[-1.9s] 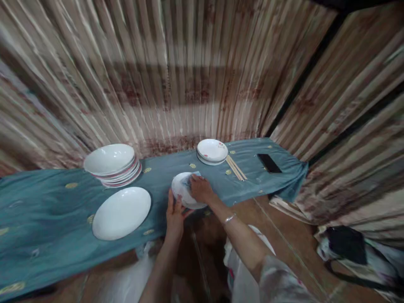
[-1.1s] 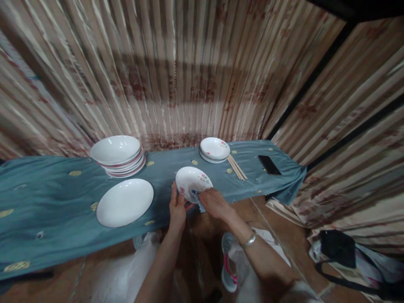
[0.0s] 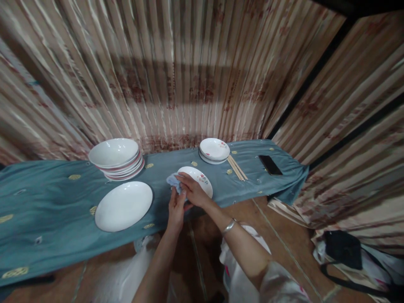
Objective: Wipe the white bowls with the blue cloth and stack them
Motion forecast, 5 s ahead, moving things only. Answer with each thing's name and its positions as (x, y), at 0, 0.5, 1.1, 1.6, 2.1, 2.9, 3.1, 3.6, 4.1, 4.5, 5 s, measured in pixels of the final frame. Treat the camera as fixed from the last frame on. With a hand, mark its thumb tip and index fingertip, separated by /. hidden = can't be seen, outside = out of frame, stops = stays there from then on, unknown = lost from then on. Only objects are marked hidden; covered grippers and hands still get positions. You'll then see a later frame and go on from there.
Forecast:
small blue cloth: (174, 181) (176, 179) (192, 171) (202, 183) (187, 173) (193, 203) (204, 202) (204, 178) (184, 177) (188, 185) (203, 192)
left hand: (186, 189)/(175, 183) (191, 193)/(174, 182) (191, 196)/(175, 182) (190, 195)/(173, 183) (192, 195)/(174, 183) (185, 187)/(174, 179) (188, 188)/(175, 179) (190, 184)/(177, 176) (188, 183)/(177, 176) stops
right hand: (181, 184)/(173, 178) (181, 178)/(173, 172) (196, 170)/(194, 166) (208, 181)/(205, 180) (190, 175)/(188, 170) (197, 202)/(189, 202) (206, 200)/(201, 199) (207, 178)/(203, 177) (187, 178)/(181, 173) (191, 191)/(185, 192) (207, 192)/(202, 192)

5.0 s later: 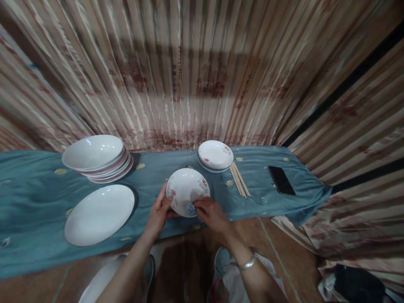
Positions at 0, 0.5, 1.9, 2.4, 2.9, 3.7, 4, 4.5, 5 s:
small blue cloth: (192, 208) (195, 183) (202, 205) (179, 209) (172, 184) (199, 195) (197, 183) (177, 196) (193, 206)
left hand: (174, 196)/(166, 183) (181, 198)/(171, 182) (179, 200)/(170, 186) (168, 196)/(174, 187) unknown
right hand: (196, 208)/(191, 208) (199, 183)/(194, 178) (212, 210)/(207, 208) (184, 217)/(183, 212) (172, 193)/(174, 196) (206, 196)/(203, 197) (202, 184)/(200, 184) (179, 193)/(173, 194) (199, 207)/(195, 205)

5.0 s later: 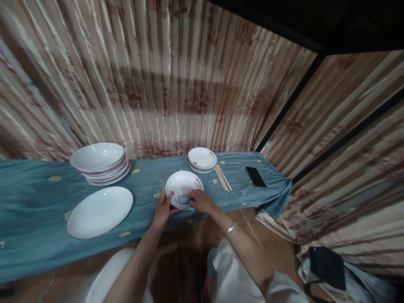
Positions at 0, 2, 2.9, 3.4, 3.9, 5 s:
white shallow bowl with red flowers: (184, 189) (185, 188) (184, 181) (173, 189) hidden (173, 186)
small blue cloth: (186, 201) (212, 181) (171, 178) (178, 170) (182, 182) (169, 181)
left hand: (173, 194)/(166, 185) (193, 200)/(191, 199) (165, 182)/(170, 181) (165, 186)/(169, 186) unknown
right hand: (191, 201)/(187, 201) (214, 178)/(215, 183) (168, 190)/(164, 177) (180, 174)/(180, 165) (182, 187)/(187, 176) (170, 187)/(173, 173)

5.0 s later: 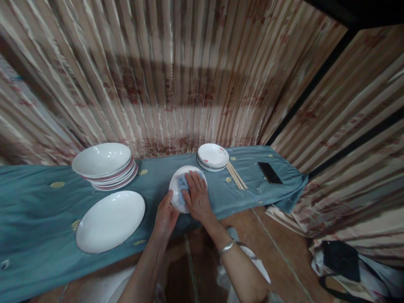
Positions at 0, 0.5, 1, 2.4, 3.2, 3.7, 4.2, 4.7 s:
small blue cloth: (184, 183) (194, 184) (187, 200) (193, 175) (188, 202) (169, 207) (158, 198) (180, 176)
left hand: (174, 190)/(179, 185) (171, 189)/(176, 184) (170, 190)/(177, 185) (168, 190)/(174, 185) (166, 196)/(171, 188) (161, 199)/(169, 192) (157, 198)/(170, 188) (167, 196)/(170, 190)
right hand: (185, 190)/(187, 174) (196, 192)/(199, 178) (191, 208)/(191, 191) (197, 174)/(194, 170) (188, 208)/(197, 193) (178, 216)/(166, 206) (161, 198)/(159, 195) (181, 178)/(180, 175)

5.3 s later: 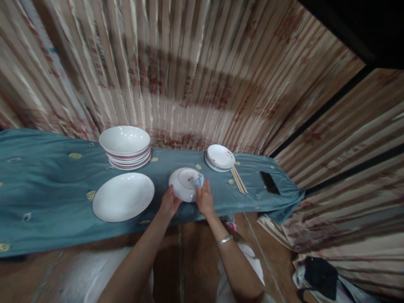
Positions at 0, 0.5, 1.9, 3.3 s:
small blue cloth: (199, 182) (183, 196) (185, 167) (179, 196)
right hand: (197, 187)/(203, 179) (189, 206)/(187, 190) (185, 168)/(186, 169) (185, 206)/(180, 192)

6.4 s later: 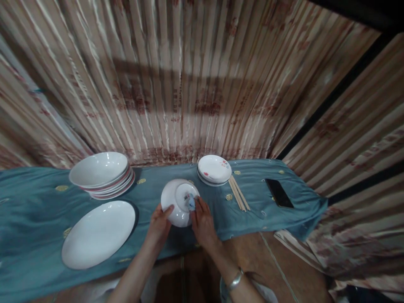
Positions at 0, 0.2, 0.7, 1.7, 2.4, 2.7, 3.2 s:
white shallow bowl with red flowers: (180, 202) (183, 199) (189, 206) (193, 213) stops
small blue cloth: (191, 203) (193, 201) (215, 201) (215, 201) (188, 194) (176, 198) (169, 216)
left hand: (177, 204)/(174, 196) (182, 205)/(179, 198) (190, 225)/(198, 223) (180, 220)/(175, 211) (179, 223)/(177, 212) (179, 224)/(178, 212) (172, 221)/(170, 216)
right hand: (194, 211)/(193, 199) (195, 209)/(194, 198) (212, 199)/(207, 195) (213, 206)/(214, 206) (194, 193)/(188, 192) (182, 200)/(177, 199) (174, 218)/(170, 218)

